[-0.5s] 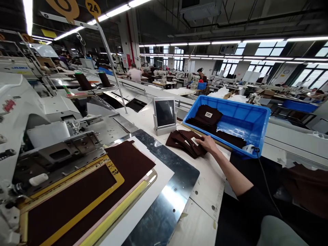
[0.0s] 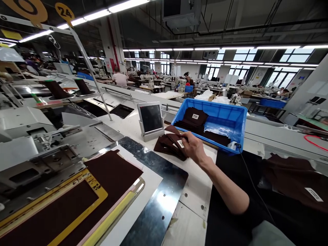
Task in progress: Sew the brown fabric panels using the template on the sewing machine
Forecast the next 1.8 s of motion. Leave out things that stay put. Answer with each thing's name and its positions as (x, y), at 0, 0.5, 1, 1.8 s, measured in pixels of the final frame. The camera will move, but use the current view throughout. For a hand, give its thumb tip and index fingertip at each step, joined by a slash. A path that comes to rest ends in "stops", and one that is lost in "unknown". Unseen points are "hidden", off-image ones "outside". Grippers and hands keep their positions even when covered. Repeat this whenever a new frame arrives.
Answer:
small brown fabric piece with white label: (178, 141) outside (76, 236) (51, 238)
large brown fabric panel: (61, 208) (61, 208) outside outside
right hand: (180, 140)/(179, 137) (104, 240)/(112, 238) (66, 215)/(81, 212) (32, 229)/(40, 225)

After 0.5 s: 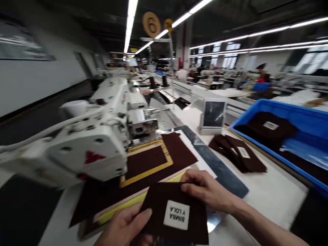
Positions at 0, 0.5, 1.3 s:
small brown fabric piece with white label: (175, 213) (158, 173) (145, 166)
large brown fabric panel: (141, 171) (131, 174) (142, 172)
left hand: (149, 208)/(152, 221) (126, 194)/(129, 193) (124, 196)/(125, 182)
right hand: (181, 187)/(183, 189) (155, 158)/(160, 161) (140, 156)/(142, 156)

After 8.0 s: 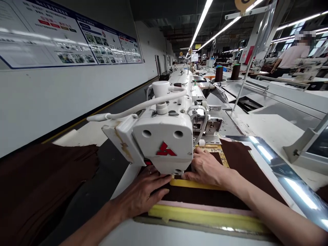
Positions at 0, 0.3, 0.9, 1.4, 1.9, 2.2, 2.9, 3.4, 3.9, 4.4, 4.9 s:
small brown fabric piece with white label: (197, 166) (197, 167) (200, 167) (199, 166) (200, 167) (201, 166) (200, 165) (201, 171) (202, 181) (203, 193) (206, 202)
large brown fabric panel: (202, 175) (203, 176) (206, 176) (205, 176) (205, 177) (206, 175) (205, 174) (205, 180) (206, 192) (208, 205) (210, 215)
yellow frame sewing template: (200, 166) (200, 166) (200, 166) (200, 166) (200, 166) (200, 166) (200, 166) (203, 170) (204, 179) (206, 192) (208, 201)
left hand: (165, 189)/(175, 176) (164, 189)/(174, 177) (165, 190)/(174, 179) (166, 195)/(176, 183) (166, 194)/(176, 183) (167, 193)/(176, 181) (166, 191)/(176, 180) (164, 199)/(176, 188) (161, 214)/(175, 203) (157, 234)/(175, 221) outside/(174, 239)
right hand: (183, 176)/(183, 163) (182, 175)/(181, 161) (183, 176)/(182, 160) (184, 175)/(182, 160) (184, 176)/(183, 162) (184, 174)/(183, 160) (183, 172)/(183, 160) (184, 180)/(183, 163) (183, 192)/(184, 173) (182, 208)/(181, 177) (184, 222)/(180, 185)

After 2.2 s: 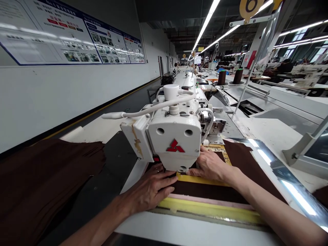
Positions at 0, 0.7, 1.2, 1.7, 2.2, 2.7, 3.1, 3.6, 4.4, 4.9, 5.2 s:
small brown fabric piece with white label: (203, 165) (202, 164) (203, 169) (204, 178) (206, 190) (208, 198) (204, 198) (201, 196) (209, 195) stops
large brown fabric panel: (208, 174) (207, 172) (207, 178) (208, 189) (210, 201) (212, 210) (208, 208) (203, 206) (211, 204) stops
yellow frame sewing template: (204, 164) (204, 164) (205, 169) (206, 177) (208, 189) (210, 197) (206, 196) (202, 195) (208, 194) stops
left hand: (171, 189)/(179, 178) (170, 187)/(180, 177) (168, 194)/(180, 184) (165, 208)/(179, 198) (162, 225)/(179, 214) (162, 241)/(178, 229) (180, 205)/(186, 187) (183, 198)/(186, 178) (207, 206)/(205, 183) (214, 215)/(216, 189) (219, 222)/(215, 187)
right hand: (187, 172)/(185, 159) (186, 170)/(186, 159) (187, 177)/(186, 161) (186, 188)/(187, 171) (186, 203)/(184, 174) (187, 215)/(184, 182) (187, 213)/(182, 182) (194, 209)/(189, 182) (223, 204)/(219, 182) (224, 204)/(222, 179) (223, 206)/(221, 178)

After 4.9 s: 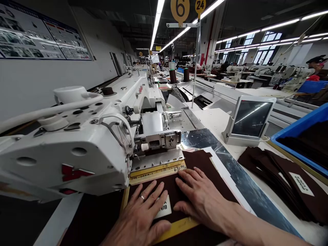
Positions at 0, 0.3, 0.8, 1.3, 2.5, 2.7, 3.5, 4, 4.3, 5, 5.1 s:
small brown fabric piece with white label: (161, 204) (161, 204) (161, 203) (162, 202) (159, 208) (158, 209) (147, 213) (135, 216) (126, 220) (105, 228) (102, 230)
large brown fabric panel: (162, 212) (161, 212) (161, 212) (162, 210) (160, 217) (159, 218) (147, 223) (133, 228) (122, 232) (98, 242) (95, 244)
yellow frame sewing template: (160, 202) (160, 202) (160, 202) (161, 201) (159, 207) (158, 208) (147, 211) (135, 215) (126, 218) (105, 227) (102, 229)
left hand: (167, 224)/(170, 194) (172, 230)/(169, 192) (178, 235)/(175, 184) outside/(176, 194) outside/(173, 199) outside/(172, 201) outside/(162, 202) outside/(155, 202) outside/(152, 202) outside/(144, 202) outside/(142, 202)
right hand: (174, 208)/(175, 180) (172, 211)/(172, 180) (173, 208)/(175, 180) (173, 209)/(177, 180) (177, 210)/(176, 186) (172, 212)/(174, 187) (162, 214)/(164, 191) (150, 220)/(153, 194) (143, 221)/(147, 197) (130, 225)/(137, 205) (127, 226)/(135, 207)

